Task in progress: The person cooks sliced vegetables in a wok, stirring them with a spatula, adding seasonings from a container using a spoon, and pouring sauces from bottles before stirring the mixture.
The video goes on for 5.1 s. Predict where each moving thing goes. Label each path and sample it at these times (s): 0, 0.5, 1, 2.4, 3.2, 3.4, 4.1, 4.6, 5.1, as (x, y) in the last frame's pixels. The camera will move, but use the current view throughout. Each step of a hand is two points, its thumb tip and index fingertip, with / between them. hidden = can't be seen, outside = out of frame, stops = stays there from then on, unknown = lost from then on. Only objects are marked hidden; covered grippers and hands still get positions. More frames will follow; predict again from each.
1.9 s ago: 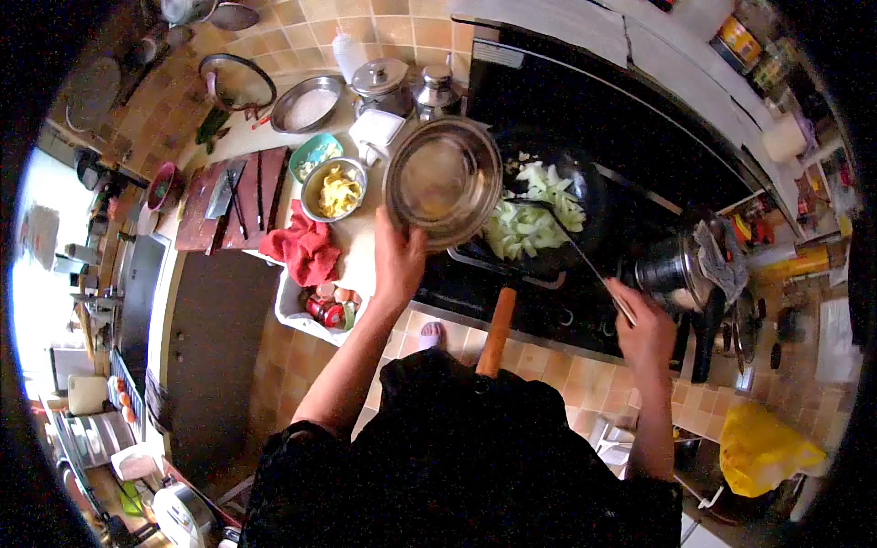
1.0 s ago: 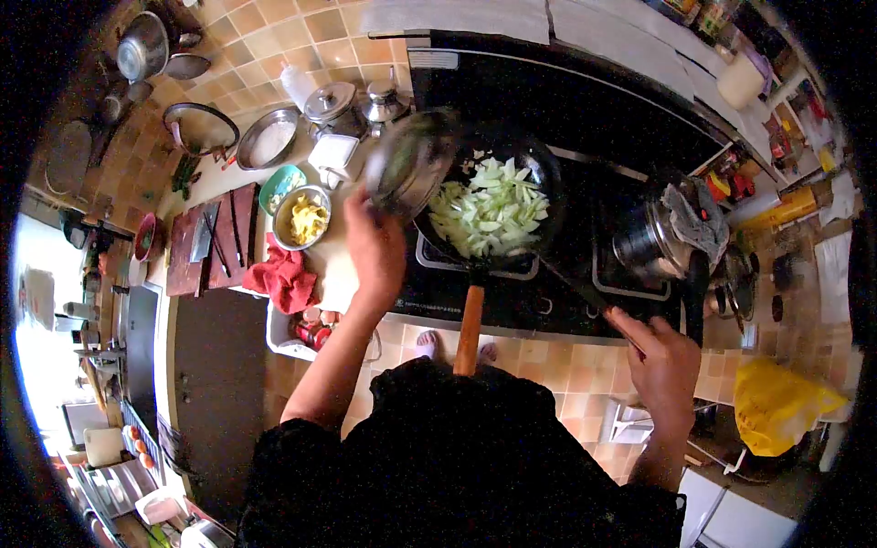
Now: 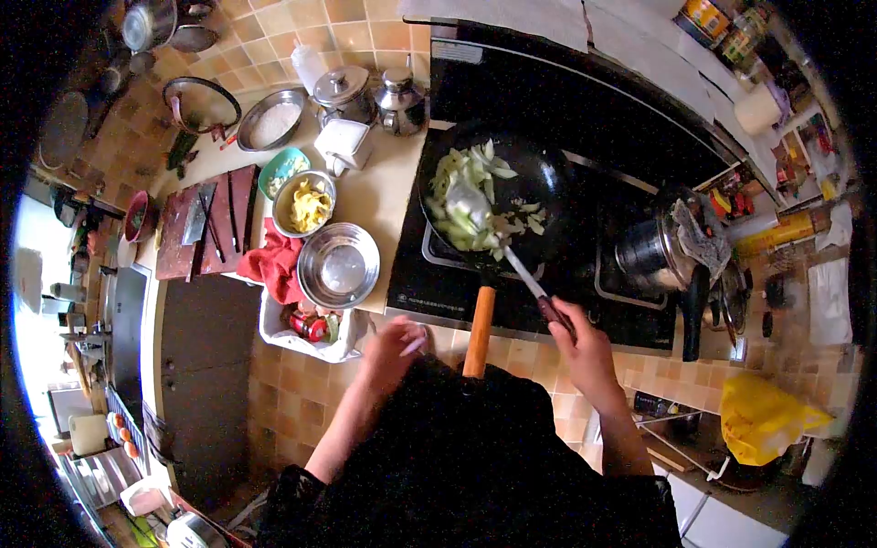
metal spatula with dark handle: (515, 262) (531, 222) (562, 238) (559, 272) (537, 166) (513, 219) (560, 233) (529, 230) (543, 221)
pale green sliced vegetables: (474, 200) (498, 207) (490, 201) (488, 203) (471, 215) (472, 223) (475, 198) (474, 199) (482, 202)
left hand: (398, 324)/(409, 319) (463, 313)/(486, 339) stops
right hand: (553, 325)/(558, 299) (574, 281)/(557, 251) (607, 283)/(599, 260) (601, 328)/(608, 305) (587, 203)/(578, 180) (577, 255)/(554, 235) (603, 282)/(601, 255) (563, 286)/(567, 269) (571, 282)/(575, 256)

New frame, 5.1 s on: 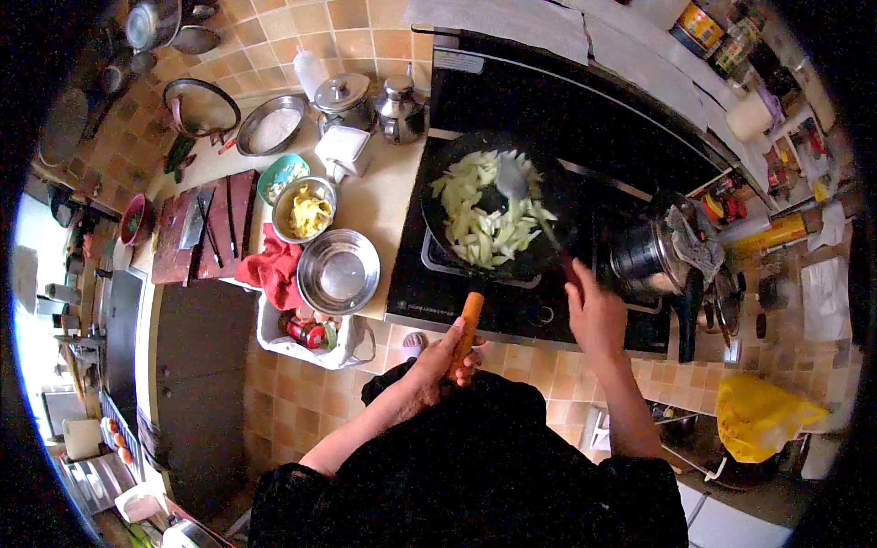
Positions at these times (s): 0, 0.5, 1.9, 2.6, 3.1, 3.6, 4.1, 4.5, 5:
metal spatula with dark handle: (543, 227) (561, 253) (571, 222) (563, 259) (567, 236) (525, 245) (574, 217) (574, 252) (535, 236)
pale green sliced vegetables: (485, 208) (504, 212) (492, 209) (501, 219) (484, 197) (478, 204) (496, 198) (480, 200) (467, 207)
right hand: (570, 286)/(574, 261) (634, 310)/(610, 280) (589, 289)/(599, 269) (642, 314)/(618, 284) (604, 293)/(608, 269) (560, 309)/(566, 289) (601, 296)/(608, 272) (607, 315)/(615, 293) (584, 284)/(586, 258)

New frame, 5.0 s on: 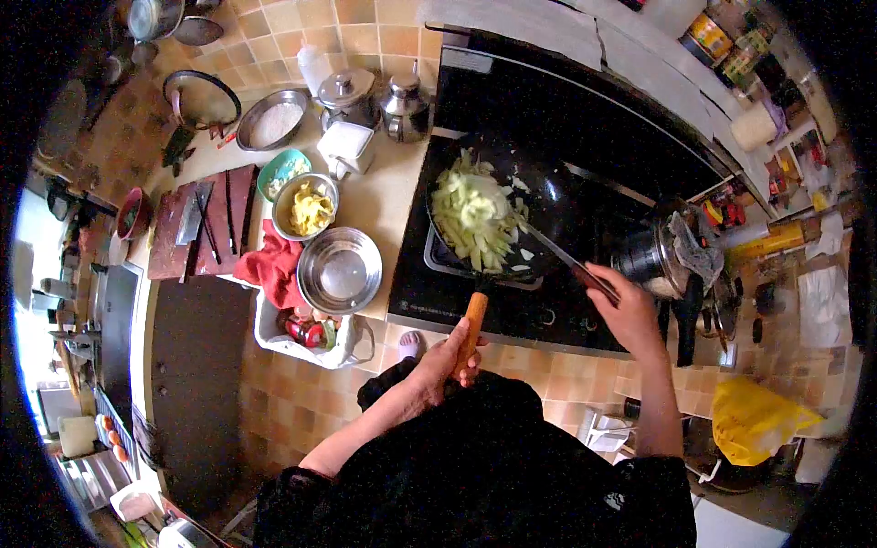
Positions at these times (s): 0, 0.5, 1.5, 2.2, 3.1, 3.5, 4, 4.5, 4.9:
metal spatula with dark handle: (543, 240) (516, 228) (580, 229) (556, 240) (524, 184) (560, 222) (543, 251) (557, 228) (534, 228)
pale green sliced vegetables: (476, 210) (488, 225) (493, 204) (501, 209) (484, 210) (488, 232) (498, 233) (485, 207) (478, 205)
right hand: (590, 289)/(592, 264) (582, 277)/(559, 254) (603, 282)/(611, 267) (578, 303)/(587, 281) (567, 213)/(568, 198) (622, 261)/(602, 237) (629, 292)/(602, 272) (611, 286)/(610, 262) (567, 270)/(570, 263)

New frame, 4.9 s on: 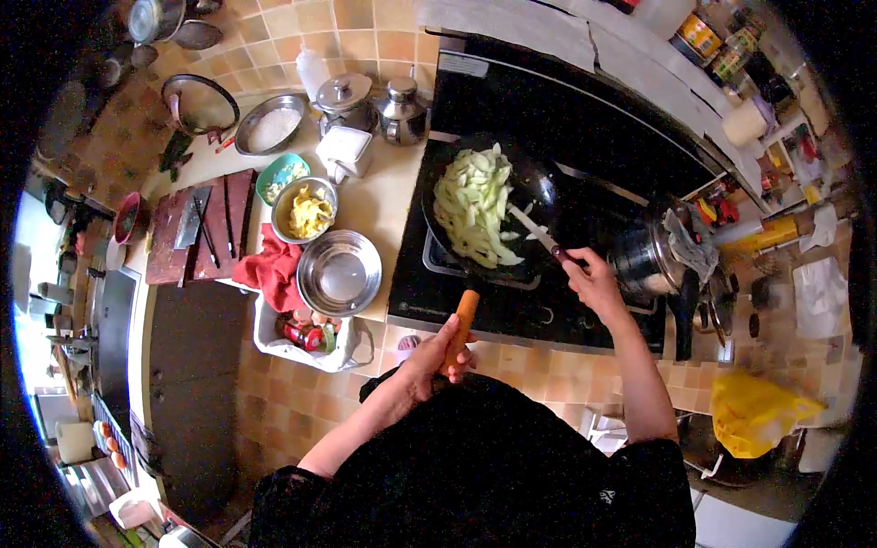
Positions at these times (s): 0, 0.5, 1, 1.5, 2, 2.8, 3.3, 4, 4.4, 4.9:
metal spatula with dark handle: (532, 227) (531, 248) (528, 227) (593, 263) (590, 215) (560, 223) (584, 250) (544, 242) (565, 233) (562, 223)
pale green sliced vegetables: (476, 205) (486, 215) (495, 211) (512, 220) (495, 197) (499, 205) (490, 208) (474, 212) stops
right hand: (564, 267)/(567, 261) (570, 301)/(573, 280) (553, 256)/(550, 233) (673, 312)/(657, 288) (620, 279)/(628, 257) (587, 292)/(595, 268) (612, 305)/(620, 293) (606, 287)/(588, 264) (632, 264)/(609, 245) (630, 241)/(609, 232)

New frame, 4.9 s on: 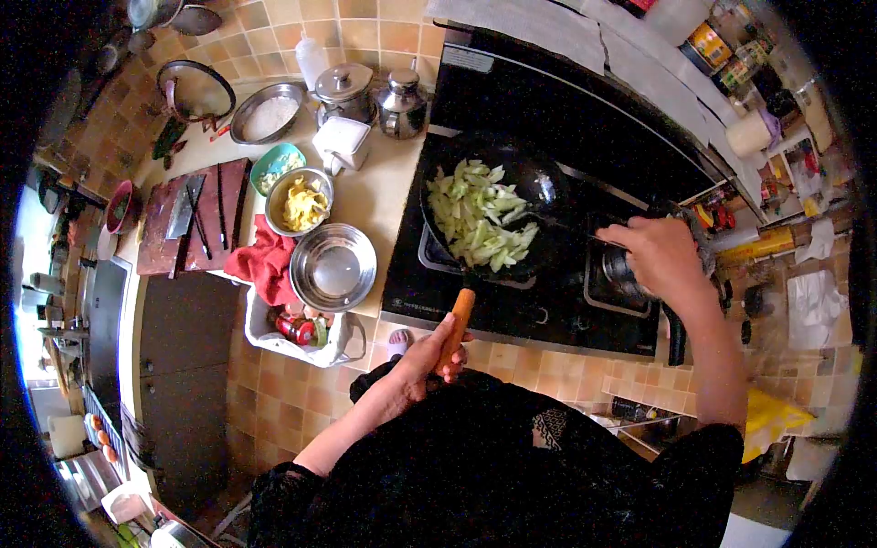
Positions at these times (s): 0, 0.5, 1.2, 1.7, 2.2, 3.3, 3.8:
metal spatula with dark handle: (565, 226) (554, 242) (535, 231) (530, 213) (559, 232) (558, 225) (522, 184)
right hand: (632, 248)/(611, 237) (629, 262)/(604, 249) (602, 255)/(579, 239) (597, 236)/(574, 219) (648, 261)/(620, 244) (613, 256)/(615, 237) (565, 204)/(564, 191)

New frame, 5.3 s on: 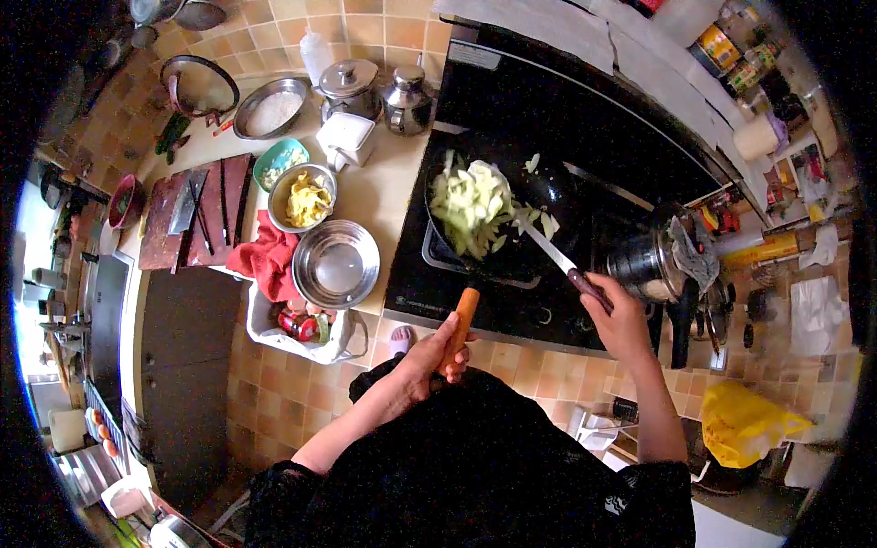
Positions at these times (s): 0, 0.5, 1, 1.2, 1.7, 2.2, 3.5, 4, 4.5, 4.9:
metal spatula with dark handle: (540, 241) (585, 248) (559, 242) (564, 239) (582, 215) (584, 227) (580, 244) (592, 226) (519, 259) (556, 215)
pale green sliced vegetables: (476, 205) (504, 204) (503, 201) (501, 203) (500, 202) (491, 203) (490, 223) (493, 198) (481, 194) (499, 195)
left hand: (454, 313)/(474, 342) (453, 314)/(473, 342) (456, 313)/(474, 342) (454, 313)/(473, 341) (453, 312)/(474, 341) (454, 313)/(473, 343) (455, 313)/(473, 342) (444, 321)/(461, 336) (314, 156)/(316, 157) (344, 137)/(344, 151)
right hand: (584, 297)/(590, 279) (649, 304)/(642, 275) (622, 287)/(604, 263) (624, 278)/(605, 255) (632, 265)/(628, 239) (618, 262)/(623, 271) (662, 289)/(638, 268) (625, 284)/(633, 264) (551, 323)/(557, 306) (562, 281)/(575, 266)

